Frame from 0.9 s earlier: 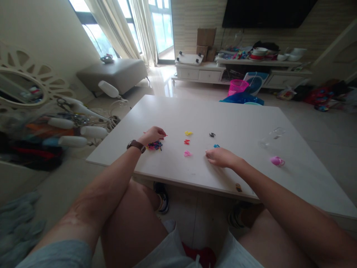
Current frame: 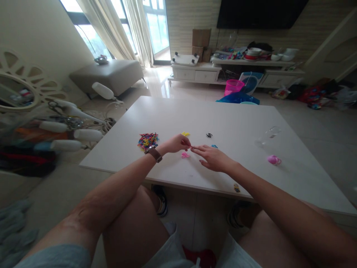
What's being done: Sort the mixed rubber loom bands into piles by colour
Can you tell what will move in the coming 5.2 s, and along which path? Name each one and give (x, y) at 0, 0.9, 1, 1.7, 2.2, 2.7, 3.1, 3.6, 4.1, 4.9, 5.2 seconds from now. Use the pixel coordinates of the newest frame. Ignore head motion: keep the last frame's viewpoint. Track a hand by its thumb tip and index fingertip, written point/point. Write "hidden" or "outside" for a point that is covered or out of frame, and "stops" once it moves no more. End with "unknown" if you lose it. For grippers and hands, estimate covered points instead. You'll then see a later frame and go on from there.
red loom band: (191, 147) (185, 146) (184, 146) (183, 143) (184, 143) (184, 143) (184, 143) hidden hidden hidden hidden
left hand: (189, 148)/(190, 149) (188, 150)/(188, 147) (189, 150)/(188, 148) (180, 146)/(182, 143) (180, 144)/(181, 142) (182, 140)/(183, 138) (183, 139)/(184, 138) (153, 134)/(153, 133) (149, 141)/(148, 141) stops
right hand: (201, 161)/(189, 150) (202, 159)/(190, 148) (202, 159)/(190, 148) (202, 158)/(193, 150) (203, 159)/(194, 152) (202, 160)/(195, 156) (202, 160)/(196, 156) (205, 164)/(204, 164) stops

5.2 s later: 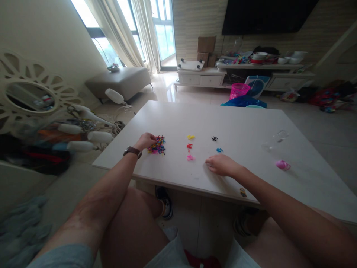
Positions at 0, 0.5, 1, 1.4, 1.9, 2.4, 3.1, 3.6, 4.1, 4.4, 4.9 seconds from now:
black loom band: hidden hidden (155, 135) (183, 143) (197, 147) (196, 147) (195, 147) (191, 142) (188, 138) (192, 144) (198, 147)
left hand: (157, 143)/(157, 143) (157, 137)/(155, 139) (158, 136)/(158, 134) (183, 142)/(184, 140) (199, 147)/(200, 144) (197, 149)/(198, 147) (199, 146)/(196, 148) (188, 135)/(186, 136) (189, 130)/(190, 134) (196, 135)/(199, 141) (203, 142)/(205, 146)
right hand: (210, 167)/(211, 168) (209, 167)/(210, 169) (209, 167)/(210, 169) (208, 164)/(203, 161) (206, 161)/(197, 150) (207, 159)/(198, 148) (207, 160)/(197, 149) (208, 160)/(198, 152) (209, 158)/(201, 150) (208, 158)/(199, 150) (206, 161)/(196, 151)

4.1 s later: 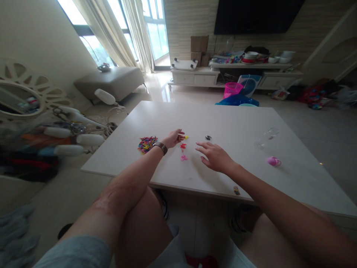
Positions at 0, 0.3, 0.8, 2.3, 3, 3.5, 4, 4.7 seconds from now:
black loom band: (182, 138) (186, 144) (192, 146) (192, 150) (186, 144) hidden hidden hidden
left hand: (183, 130)/(184, 134) (189, 135)/(193, 140) (197, 141)/(199, 146) (195, 150)/(198, 146) (192, 141)/(193, 143) (185, 144)/(185, 144) (184, 146)/(182, 145) (183, 151)/(183, 150)
right hand: (203, 157)/(194, 150) (202, 157)/(193, 149) (200, 160)/(190, 151) (201, 158)/(194, 153) (204, 154)/(196, 148) (203, 156)/(194, 151) (203, 157)/(196, 153) (203, 158)/(198, 157)

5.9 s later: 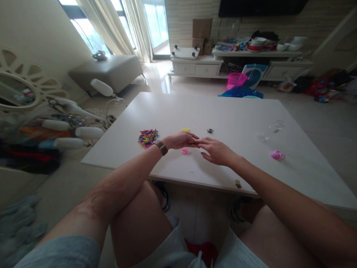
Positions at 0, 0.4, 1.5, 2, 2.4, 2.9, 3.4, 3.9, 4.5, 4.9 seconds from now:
left hand: (195, 142)/(200, 140) (194, 146)/(199, 141) (197, 145)/(200, 143) (200, 136)/(199, 139) (199, 138)/(199, 135) (184, 129)/(180, 127) (186, 125)/(184, 124) (198, 129)/(201, 128) (202, 139)/(204, 133) (202, 139)/(204, 133)
right hand: (202, 154)/(194, 149) (202, 156)/(192, 149) (204, 153)/(196, 147) (206, 149)/(199, 142) (207, 148)/(199, 141) (208, 149)/(200, 144) (207, 150)/(200, 145) (207, 148)/(199, 140) (205, 150)/(198, 143) (205, 150)/(196, 142)

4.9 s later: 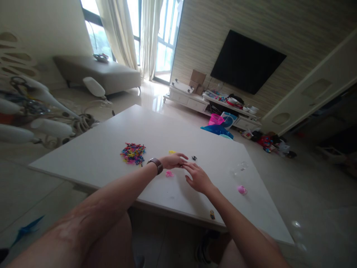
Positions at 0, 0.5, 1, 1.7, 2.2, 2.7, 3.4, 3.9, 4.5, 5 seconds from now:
black loom band: hidden hidden hidden (179, 163) (180, 164) (188, 157) (193, 157) stops
left hand: (186, 164)/(188, 159) (186, 163)/(187, 159) (181, 165)/(184, 158) (179, 159)/(181, 154) (173, 148)/(173, 146) (175, 149)/(177, 146) (173, 151)/(177, 149) (171, 150)/(176, 148) (167, 150)/(173, 147) (148, 146)/(151, 144)
right hand: (187, 176)/(180, 167) (186, 176)/(179, 166) (182, 178)/(176, 167) (180, 176)/(177, 165) (180, 177)/(177, 165) (190, 169)/(187, 158) (197, 164)/(195, 157) (195, 161)/(194, 156) (202, 163)/(201, 159) (203, 166)/(201, 163)

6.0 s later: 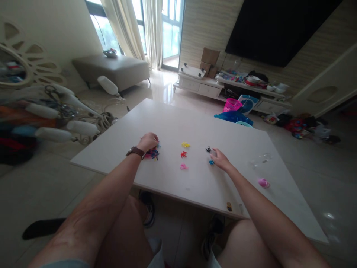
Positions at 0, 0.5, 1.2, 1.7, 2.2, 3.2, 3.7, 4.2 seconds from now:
blue loom band: hidden hidden hidden (176, 150) (197, 163) (212, 160) stops
left hand: (157, 146)/(158, 142) (153, 144)/(154, 143) (155, 145)/(157, 146) (176, 150)/(176, 151) (195, 162)/(195, 165) (163, 137)/(164, 136) (153, 147)/(152, 146) (154, 147)/(151, 146)
right hand: (211, 154)/(212, 149) (209, 154)/(210, 148) (211, 157)/(209, 150) (205, 164)/(202, 159) (199, 172)/(195, 166) (213, 164)/(211, 163) (213, 164)/(211, 165) (213, 166)/(211, 167)

